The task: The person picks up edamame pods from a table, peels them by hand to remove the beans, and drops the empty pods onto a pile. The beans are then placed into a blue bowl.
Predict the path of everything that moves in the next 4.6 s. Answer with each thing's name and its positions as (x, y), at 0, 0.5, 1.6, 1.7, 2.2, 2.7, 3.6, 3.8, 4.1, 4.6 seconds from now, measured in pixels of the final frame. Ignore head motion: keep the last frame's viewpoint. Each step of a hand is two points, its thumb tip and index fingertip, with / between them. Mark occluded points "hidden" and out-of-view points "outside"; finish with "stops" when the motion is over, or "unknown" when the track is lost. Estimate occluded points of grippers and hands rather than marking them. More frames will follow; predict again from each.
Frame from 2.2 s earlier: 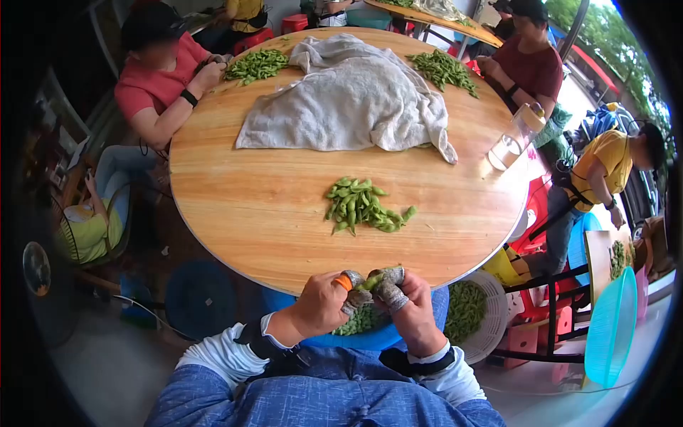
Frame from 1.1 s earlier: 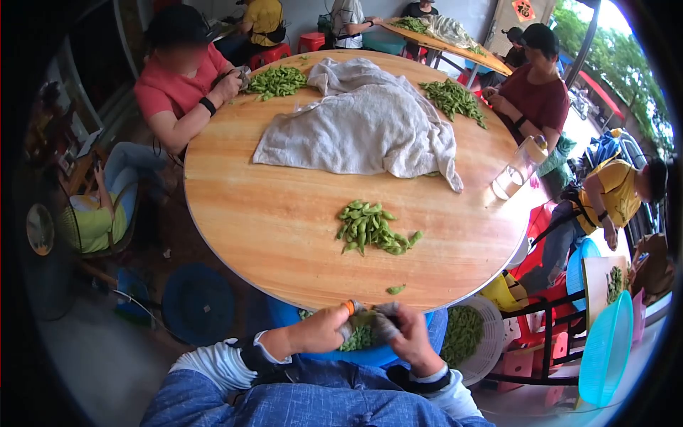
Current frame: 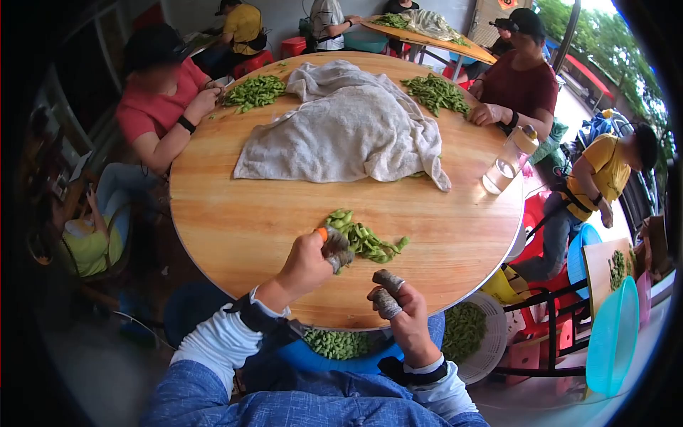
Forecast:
green edamame pod: (340, 264) (353, 304) (347, 323) (346, 321) (349, 322) (348, 324) hidden hidden hidden hidden
green edamame pod: hidden hidden hidden hidden hidden hidden hidden hidden (316, 245) (355, 317)
left hand: (350, 254)/(346, 247) (345, 308)/(342, 300) (336, 328)/(338, 315) (340, 332)/(341, 317) (345, 336)/(344, 324) (342, 332)/(345, 320) (323, 322)/(332, 311) (310, 251)/(311, 241) (313, 256)/(311, 252) (343, 325)/(348, 325)
right hand: (378, 295)/(378, 278) (361, 311)/(352, 315) (353, 330)/(347, 323) (355, 328)/(348, 320) unknown

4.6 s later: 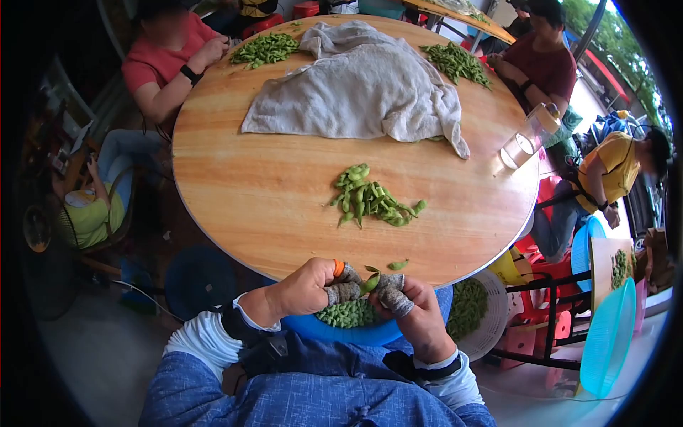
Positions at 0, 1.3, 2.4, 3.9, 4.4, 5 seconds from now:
right hand: (386, 291)/(374, 289) (373, 294)/(367, 285) (370, 291)/(364, 281) (370, 297)/(371, 286) (370, 300)/(373, 287) (366, 308)/(368, 297)

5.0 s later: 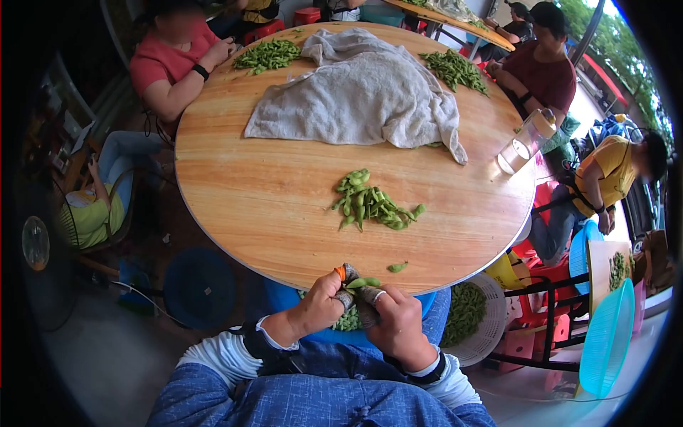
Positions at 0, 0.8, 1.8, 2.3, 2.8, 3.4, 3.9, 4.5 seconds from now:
green edamame pod: (361, 283) (391, 277) (378, 277) (375, 289) (372, 286) (382, 285) (382, 289) (391, 292)
left hand: (351, 294)/(364, 283) (369, 294)/(371, 299) (353, 302)/(364, 290) (377, 302)/(373, 309) (374, 311)/(378, 304) (371, 298)/(371, 298) (368, 304)/(371, 296) (384, 305)/(384, 303)
right hand: (367, 307)/(369, 297) (405, 283)/(401, 279) (388, 290)/(380, 293) (387, 298)/(378, 296) (380, 297)/(375, 295) (384, 301)/(379, 291) (379, 310)/(376, 298) (391, 309)/(389, 299)

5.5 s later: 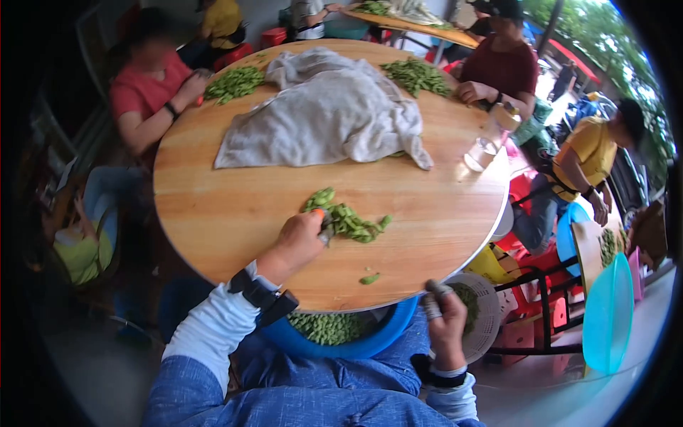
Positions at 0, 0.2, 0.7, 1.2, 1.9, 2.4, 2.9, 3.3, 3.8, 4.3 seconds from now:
green edamame pod: hidden hidden (330, 253) (340, 300) (345, 302) (347, 305) (347, 305) (344, 307) (341, 318) hidden
left hand: (326, 231)/(319, 226) (330, 234)/(322, 228) (328, 249)/(328, 245) (335, 298)/(344, 296) (340, 310)/(336, 313) (343, 313)/(337, 316) (336, 319)/(343, 304) (336, 310)/(340, 306) (337, 314)/(342, 319) (332, 322)/(341, 317)
right hand: (428, 298)/(429, 284) (378, 302)/(378, 288) (353, 298)/(356, 274) (365, 310)/(356, 291) (353, 312)/(346, 308) (353, 314)/(350, 311) (355, 312)/(350, 302) (350, 316)/(349, 307) (352, 331)/(349, 320) (343, 331)/(340, 322)

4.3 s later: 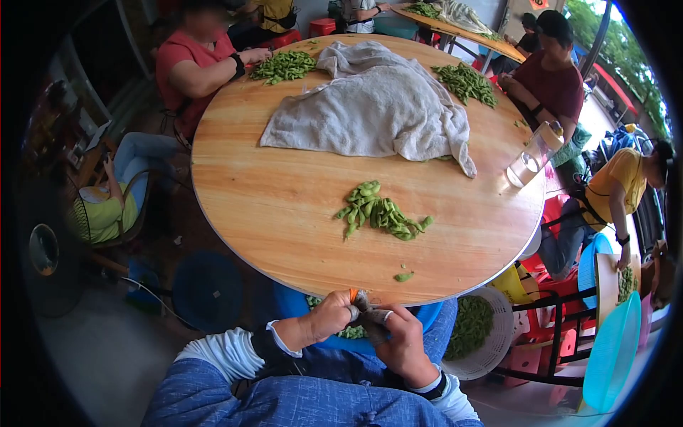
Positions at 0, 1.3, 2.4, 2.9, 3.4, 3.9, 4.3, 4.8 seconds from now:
green edamame pod: hidden (381, 291) (382, 294) (380, 295) (373, 300) (370, 307) (496, 254) (496, 254)
left hand: (361, 314)/(371, 311) (366, 279)/(371, 280) (379, 292)/(372, 302) (372, 304)/(375, 294) (370, 300)/(371, 300) (369, 308)/(377, 304) (349, 327)/(367, 323) (346, 318)/(358, 311)
right hand: (372, 325)/(372, 315) (393, 299)/(391, 279) (391, 293)/(385, 290) (387, 299)/(383, 292) (379, 313)/(379, 302) (381, 319)/(383, 311) (456, 282)/(455, 271) (370, 258)/(371, 251)

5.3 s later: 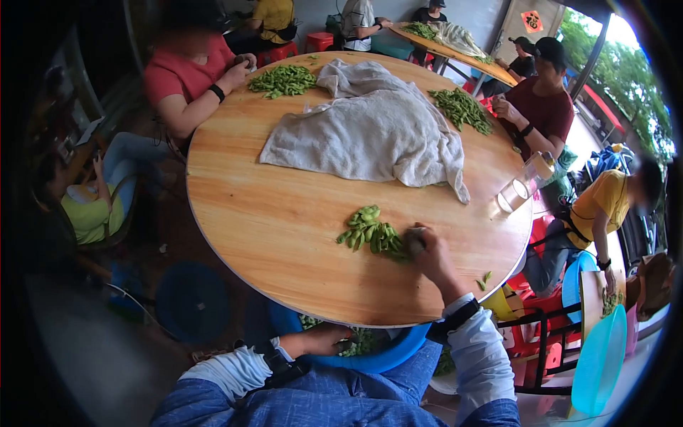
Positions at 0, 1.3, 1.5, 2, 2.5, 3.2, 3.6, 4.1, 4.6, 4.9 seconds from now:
pile of green edamame pods: (376, 234) (388, 237) (388, 237) (388, 237) (369, 252) (357, 247) stops
left hand: (345, 346)/(355, 341) (415, 276)/(411, 263) (418, 278)/(410, 274) (357, 216)/(353, 207) (350, 203)/(349, 199) (411, 308)/(402, 279) (372, 305)/(380, 280) (356, 290)/(371, 291) (367, 287)/(375, 281) (375, 301)/(376, 291)
right hand: (411, 240)/(409, 236) (414, 157)/(408, 154) (388, 184)/(390, 178) (407, 255)/(403, 246) (393, 267)/(389, 259) (403, 216)/(397, 213) (386, 308)/(378, 292) (384, 309)/(386, 295) (389, 308)/(388, 290) (386, 310)/(382, 294)

